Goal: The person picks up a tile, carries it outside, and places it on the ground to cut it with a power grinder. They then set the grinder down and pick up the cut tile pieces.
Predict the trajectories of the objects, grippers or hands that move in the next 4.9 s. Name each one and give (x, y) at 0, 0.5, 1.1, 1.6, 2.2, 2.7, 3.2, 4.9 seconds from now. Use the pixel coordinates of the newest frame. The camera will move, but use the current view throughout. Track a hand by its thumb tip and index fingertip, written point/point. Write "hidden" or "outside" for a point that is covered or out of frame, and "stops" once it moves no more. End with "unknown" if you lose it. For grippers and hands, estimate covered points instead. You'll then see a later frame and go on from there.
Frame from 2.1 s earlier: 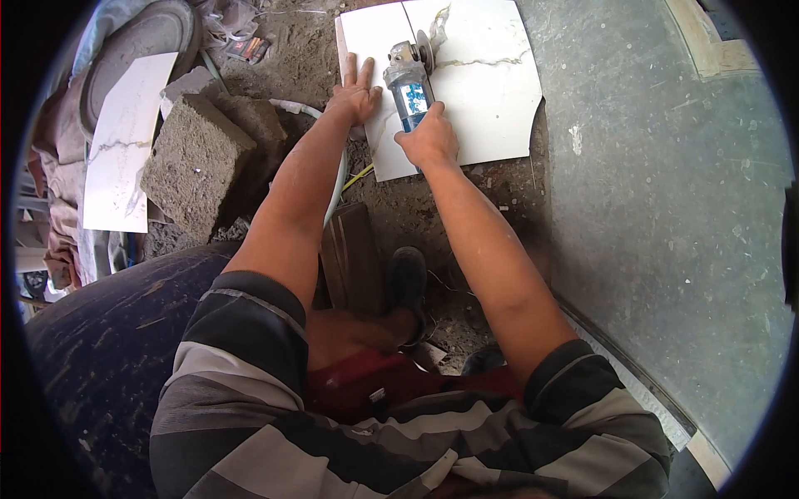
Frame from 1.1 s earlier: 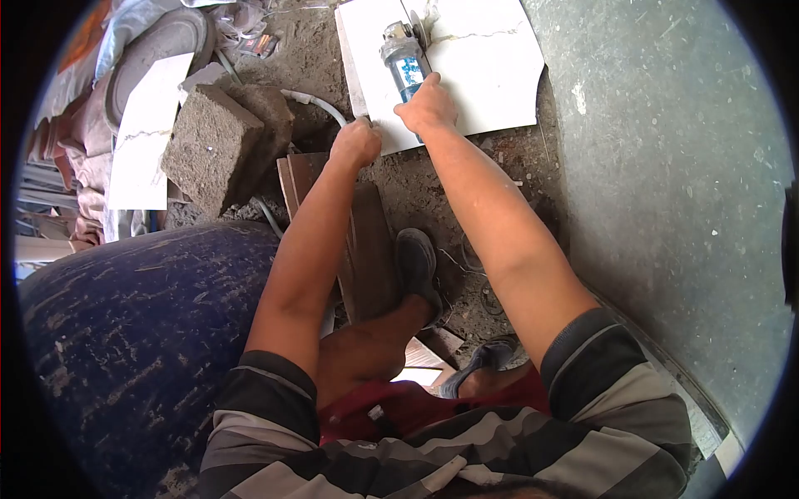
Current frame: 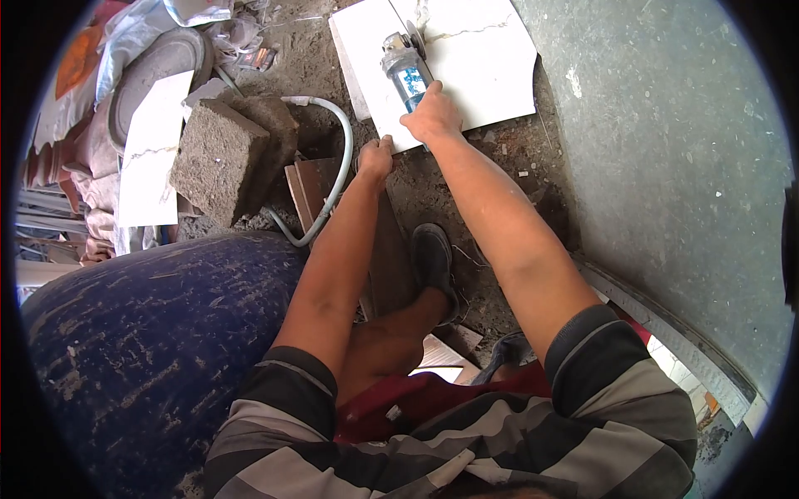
blue angle grinder: (408, 76) (413, 86) (420, 99) (425, 109) (429, 116) (432, 122) (434, 129) (441, 146)
right hand: (406, 120)/(437, 95) (411, 131)/(442, 106) (420, 146)/(448, 120) (425, 156)/(452, 132) (429, 164)/(456, 138) (431, 169)/(460, 144) (435, 176)/(462, 152) (440, 193)/(467, 169)

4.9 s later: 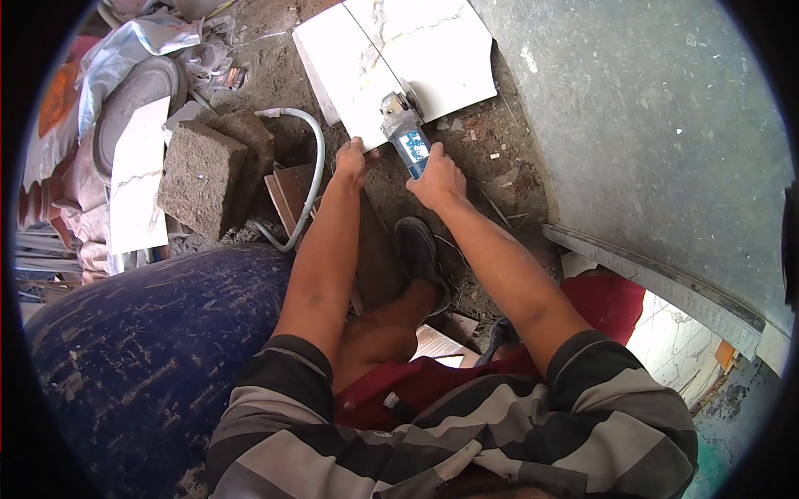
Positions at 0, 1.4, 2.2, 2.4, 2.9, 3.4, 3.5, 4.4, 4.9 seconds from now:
blue angle grinder: (408, 137) (435, 158) (465, 175) (466, 177) (468, 181) (472, 181) (473, 180) (479, 186) (474, 189)
narrow white marble tile piece: (348, 76) (356, 75) (357, 73) (353, 75) (347, 79) (344, 80) (345, 79) (323, 36) (330, 39)
left hand: (356, 137)/(367, 141) (353, 138)/(365, 142) (354, 137)/(366, 139) (351, 139)/(364, 141) (351, 139)/(363, 142) (338, 136)/(351, 134) (336, 134)/(349, 132) (277, 75)/(289, 75) (285, 75)/(300, 73)
right hand: (413, 182)/(436, 156) (437, 204)/(461, 184) (456, 219)/(484, 200) (457, 218)/(484, 199) (456, 223)/(485, 204) (459, 222)/(487, 204) (460, 223)/(489, 204) (467, 236)/(494, 214) (462, 236)/(489, 210)

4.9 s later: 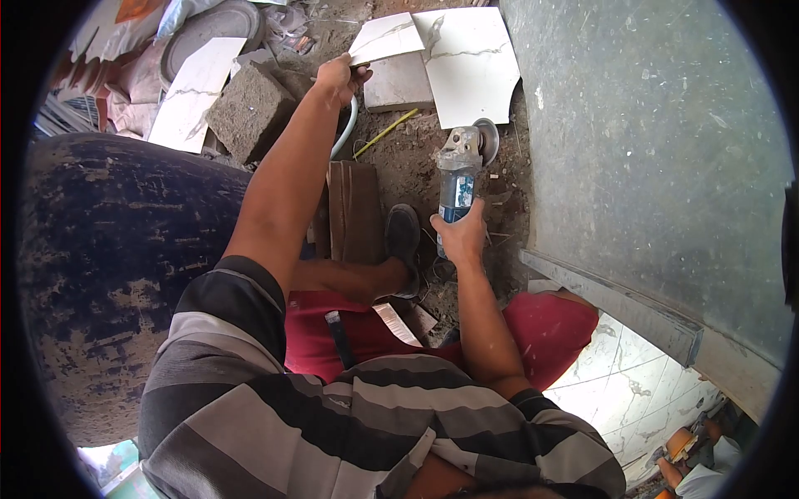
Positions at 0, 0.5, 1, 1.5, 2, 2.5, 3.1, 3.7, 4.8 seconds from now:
blue angle grinder: (458, 182) (466, 180) (470, 184) (475, 177) (474, 176) (475, 197) (482, 200) (490, 197) (493, 203)
narrow white marble tile piece: (386, 39) (391, 66) (396, 77) stops
left hand: (345, 54)/(357, 57) (363, 103)/(367, 99) (382, 118)/(380, 123) (452, 162)/(469, 173) (462, 183)/(478, 194) (468, 255)/(462, 222) (472, 253)/(458, 222) (475, 247)/(459, 217) (446, 108)/(450, 113)
right hand: (437, 216)/(467, 204) (443, 216)/(471, 207) (449, 217)/(475, 210) (450, 208)/(478, 201) (452, 208)/(474, 196) (462, 220)/(460, 208) (471, 207)/(475, 202) (472, 207)/(495, 214) (478, 211)/(496, 217)

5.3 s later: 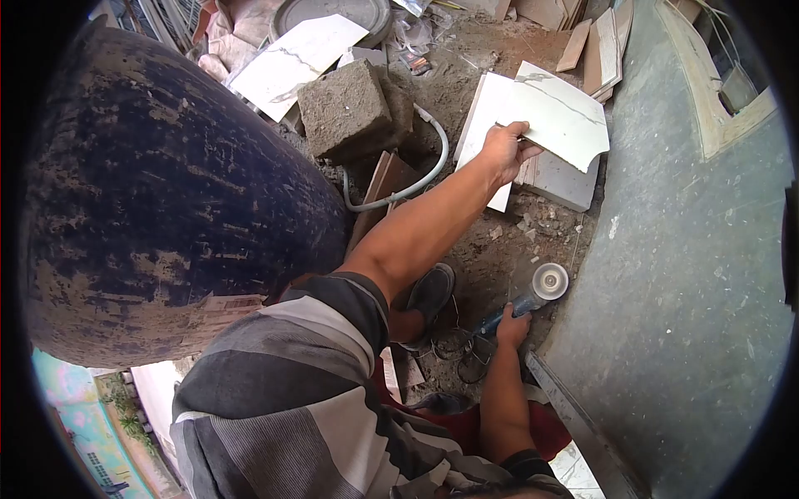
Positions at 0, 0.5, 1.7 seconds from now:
wide notched white marble tile piece: (556, 115) outside (307, 41)
left hand: (526, 121)/(529, 120) outside (227, 58)/(230, 77)

